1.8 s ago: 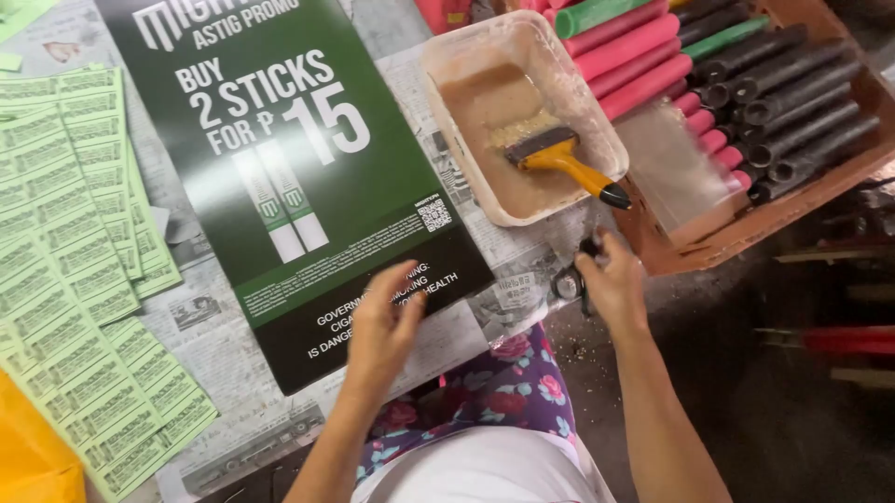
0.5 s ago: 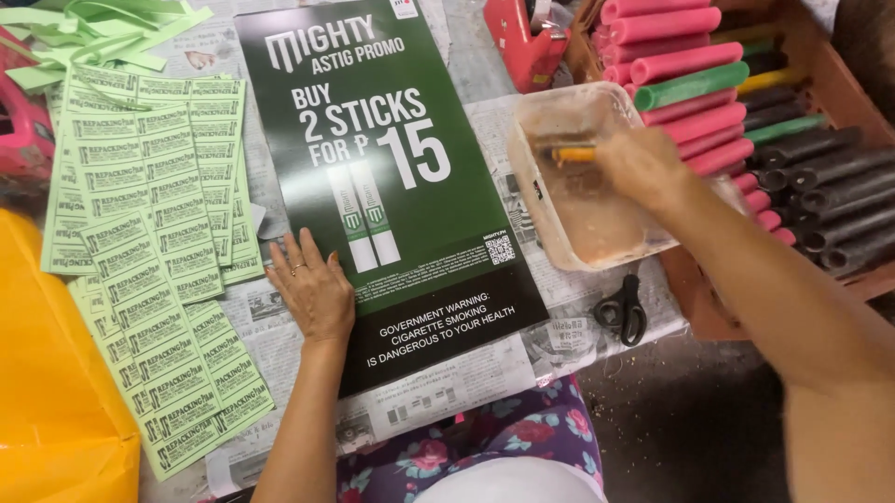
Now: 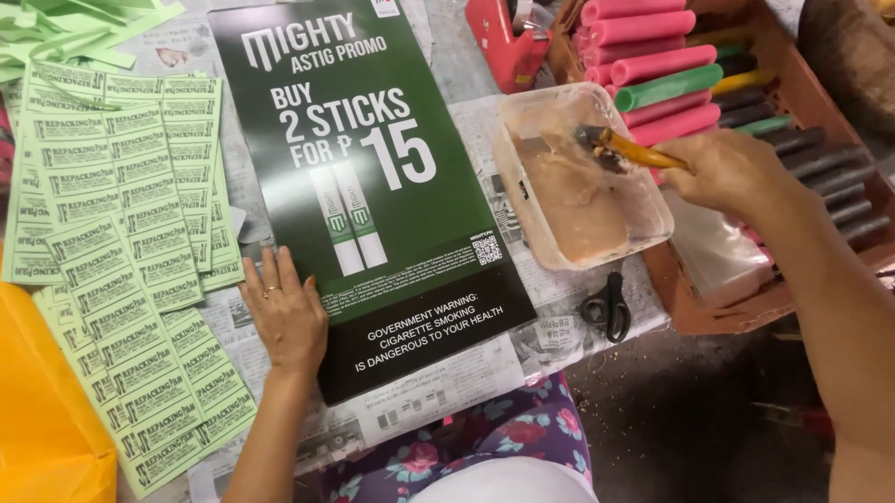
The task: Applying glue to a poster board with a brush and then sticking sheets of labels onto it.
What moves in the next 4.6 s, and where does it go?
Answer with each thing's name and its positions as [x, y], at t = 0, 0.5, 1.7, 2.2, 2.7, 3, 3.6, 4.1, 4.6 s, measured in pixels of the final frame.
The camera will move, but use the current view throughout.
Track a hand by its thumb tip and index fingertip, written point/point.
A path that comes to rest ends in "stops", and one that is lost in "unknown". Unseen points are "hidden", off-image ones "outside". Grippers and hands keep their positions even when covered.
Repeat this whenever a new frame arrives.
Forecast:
paintbrush with yellow handle: [622, 147] [634, 70] [291, 48] [260, 42] [288, 58] [386, 23] [383, 17] [439, 211] [306, 118]
right hand: [670, 178]/[672, 183] [696, 92]/[675, 83] [326, 55]/[336, 66] [284, 64]/[295, 72] [320, 77]/[319, 71] [394, 48]/[396, 50] [423, 32]/[417, 26] [482, 213]/[470, 213] [339, 139]/[333, 133]

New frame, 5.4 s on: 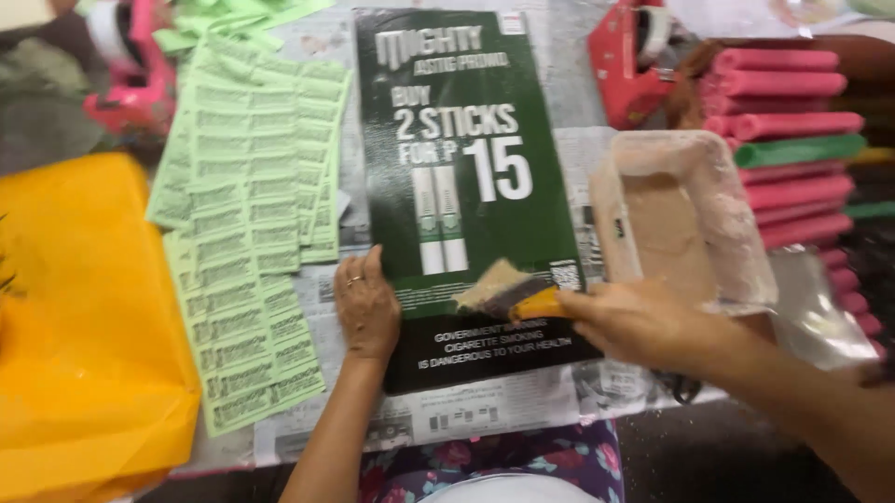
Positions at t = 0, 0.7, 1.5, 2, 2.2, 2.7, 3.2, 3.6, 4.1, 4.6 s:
paintbrush with yellow handle: [524, 298] [757, 205] [525, 232] [487, 301] [532, 267] [529, 367] [446, 314] [441, 347] [594, 311] [626, 349]
left hand: [377, 278]/[377, 247] [414, 382]/[386, 337] [416, 393]/[398, 363] [413, 390]/[396, 361] [415, 391]/[397, 362] [417, 390]/[396, 368] [407, 391]/[393, 385] [394, 393]/[389, 393] [393, 397]/[394, 384] [394, 397]/[394, 381]
right hand: [581, 326]/[556, 298] [806, 252]/[800, 241] [569, 266]/[556, 238] [540, 338]/[515, 305] [567, 315]/[558, 280] [593, 412]/[565, 382] [512, 337]/[476, 316] [492, 355]/[465, 337] [653, 320]/[620, 304] [696, 354]/[664, 345]

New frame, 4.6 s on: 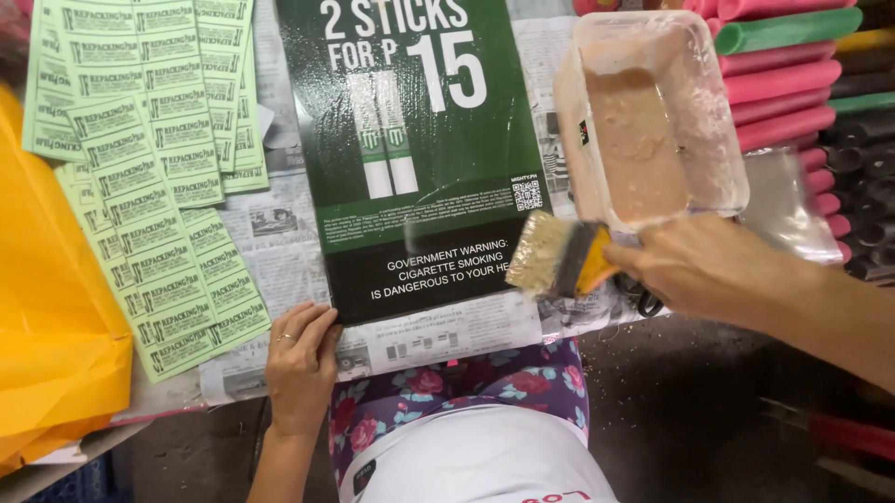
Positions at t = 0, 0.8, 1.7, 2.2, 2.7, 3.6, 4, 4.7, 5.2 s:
paintbrush with yellow handle: [580, 258] [518, 181] [644, 150] [674, 171] [669, 167] [660, 168] stops
wide green label sheet: [126, 73] [126, 73] [126, 73] [126, 73] [126, 73] [91, 5] [81, 12] [83, 120] [39, 102]
left hand: [337, 325]/[335, 310] [336, 325]/[334, 309] [337, 330]/[323, 340] [203, 281]/[182, 253] [236, 141]/[226, 155] [173, 90]/[173, 104] [145, 61]/[143, 70] [163, 235]/[177, 215] [10, 241]/[23, 230]
right hand: [651, 258]/[619, 251] [579, 224]/[553, 203] [680, 203]/[667, 165] [695, 212]/[695, 193] [685, 231]/[699, 179] [619, 242]/[621, 196] [601, 239]/[599, 195] outside/[228, 73] [253, 53]/[244, 41]

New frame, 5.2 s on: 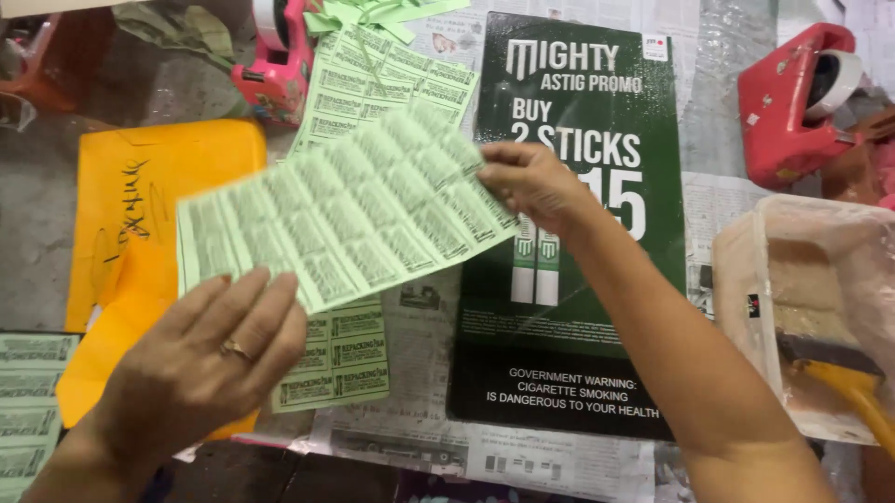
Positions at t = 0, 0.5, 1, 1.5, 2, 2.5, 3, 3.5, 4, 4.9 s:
wide green label sheet: [350, 217] [576, 31] [592, 74] [574, 76] [571, 84] stops
wide green label sheet: [385, 91] [385, 91] [385, 91] [385, 91] [385, 91] [385, 91] [385, 91] [385, 91] [385, 91] [377, 120]
left hand: [294, 322]/[300, 310] [456, 61]/[471, 79] [496, 98]/[505, 108] [536, 107]/[522, 88] [549, 106]/[537, 63] [543, 109]/[532, 55] [375, 138]/[379, 109] [342, 263]/[331, 269] [431, 250]/[412, 244] [369, 193]/[372, 202]
right hand: [476, 181]/[468, 167] [685, 57]/[691, 36] [683, 91]/[685, 74] [645, 74]/[659, 53] [576, 85]/[604, 53] [575, 84]/[603, 53] [518, 127]/[509, 116] [474, 236]/[450, 215] [506, 462]/[478, 424] [571, 487]/[552, 438]

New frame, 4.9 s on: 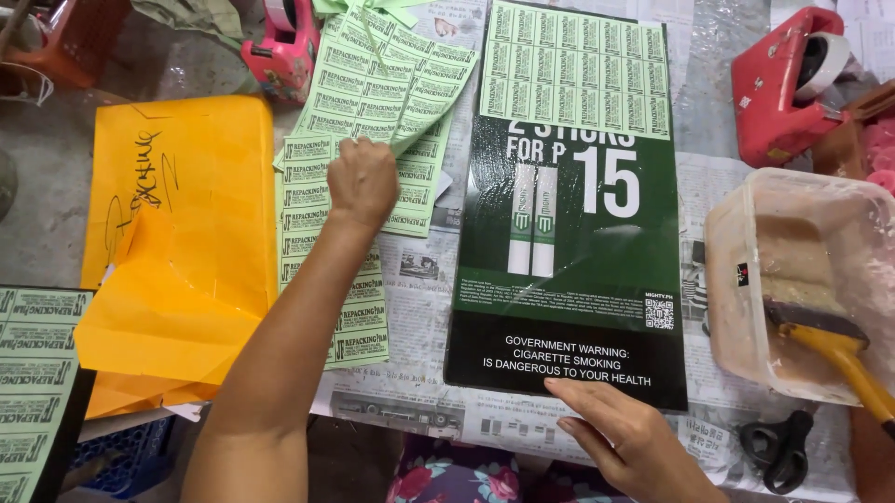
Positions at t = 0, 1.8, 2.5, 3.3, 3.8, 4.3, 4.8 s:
wide green label sheet: [385, 95] [294, 314] [579, 154] [565, 192] stops
left hand: [375, 163]/[378, 173] [384, 495]/[367, 441] [503, 206]/[506, 203] [539, 191]/[520, 149] [546, 195]/[521, 151] [544, 166]/[523, 125] [533, 186]/[517, 146]
right hand: [565, 428]/[547, 382] [443, 230]/[433, 221] [670, 191]/[675, 170] [591, 162]/[611, 132] [586, 177]/[612, 146] [576, 151]/[602, 124] [599, 161]/[627, 135]

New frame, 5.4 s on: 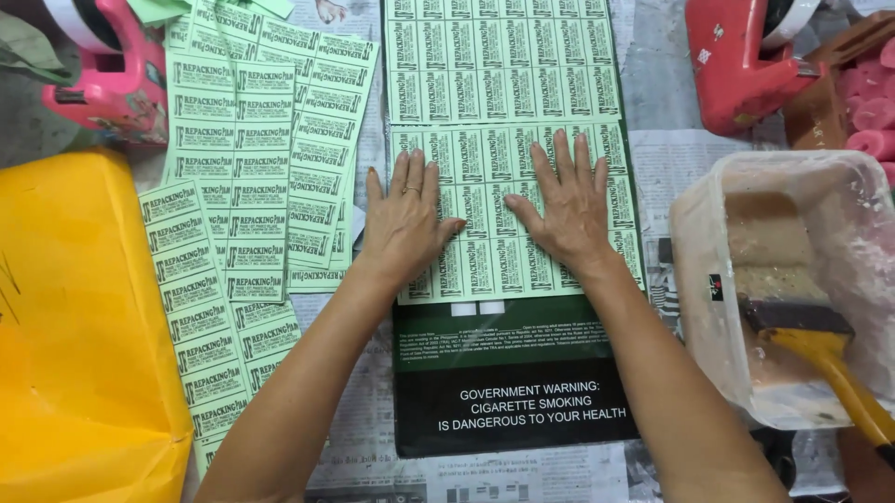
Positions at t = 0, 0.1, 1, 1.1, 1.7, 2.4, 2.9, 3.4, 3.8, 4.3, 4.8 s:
narrow green label sheet: [231, 175] [231, 175] [231, 175] [231, 175] [231, 175] [231, 175] [228, 165] [185, 188] [254, 355] [492, 390] [525, 383]
left hand: [468, 217]/[433, 166] [468, 216]/[433, 166] [468, 216]/[433, 166] [467, 216]/[433, 166] [428, 287]/[418, 219] [298, 272]/[273, 275] [259, 256]/[250, 269] [189, 244]/[177, 254] [363, 427]/[321, 424] [342, 400]/[328, 370] [416, 411]/[392, 379]
right hand: [504, 196]/[534, 148] [503, 196]/[533, 147] [504, 196]/[534, 147] [503, 197]/[533, 147] [445, 288]/[462, 213] [533, 343]/[529, 279] [540, 431]/[527, 365] [510, 438]/[502, 385] [366, 434]/[370, 380] [608, 395]/[614, 389] [625, 366]/[652, 319]

